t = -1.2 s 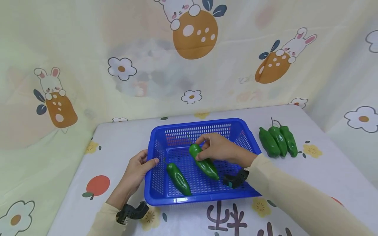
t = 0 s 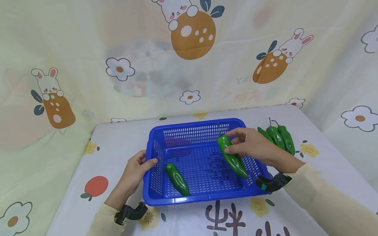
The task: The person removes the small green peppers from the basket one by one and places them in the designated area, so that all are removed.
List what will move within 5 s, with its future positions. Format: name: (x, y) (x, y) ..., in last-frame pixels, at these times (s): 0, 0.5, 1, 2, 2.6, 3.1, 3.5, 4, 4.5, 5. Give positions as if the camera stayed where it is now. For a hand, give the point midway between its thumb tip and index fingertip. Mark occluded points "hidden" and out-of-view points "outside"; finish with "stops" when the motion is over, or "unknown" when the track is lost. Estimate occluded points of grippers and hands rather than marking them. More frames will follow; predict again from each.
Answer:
small green pepper: (233, 157) (247, 158) (264, 161) (286, 171) (285, 179) (284, 182) (283, 182) (278, 175) stops
right hand: (230, 143) (245, 142) (259, 142) (280, 154) (282, 162) (281, 165) (280, 167) (280, 159) (243, 136) (196, 145)

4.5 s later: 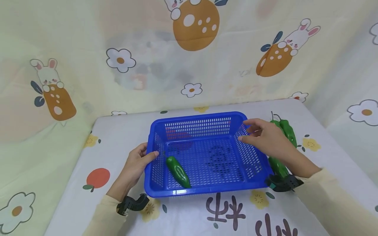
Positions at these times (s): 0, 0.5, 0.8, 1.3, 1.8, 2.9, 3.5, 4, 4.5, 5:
small green pepper: (178, 172) (178, 172) (178, 172) (179, 173) (180, 173) (200, 157) (218, 152) (236, 150) (257, 150) (276, 151)
right hand: (245, 130) (198, 139) (186, 148) (179, 158) (179, 162) (198, 145) (216, 139) (235, 135) (256, 133) (276, 134)

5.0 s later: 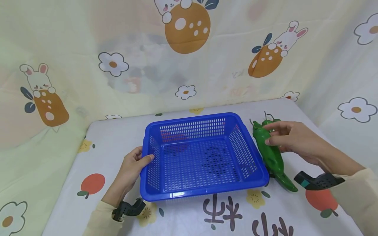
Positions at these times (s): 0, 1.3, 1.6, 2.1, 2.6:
small green pepper: (269, 150) (289, 160) (291, 163) (293, 168) (292, 169)
right hand: (268, 133) (289, 144) (291, 146) (291, 152) (290, 155)

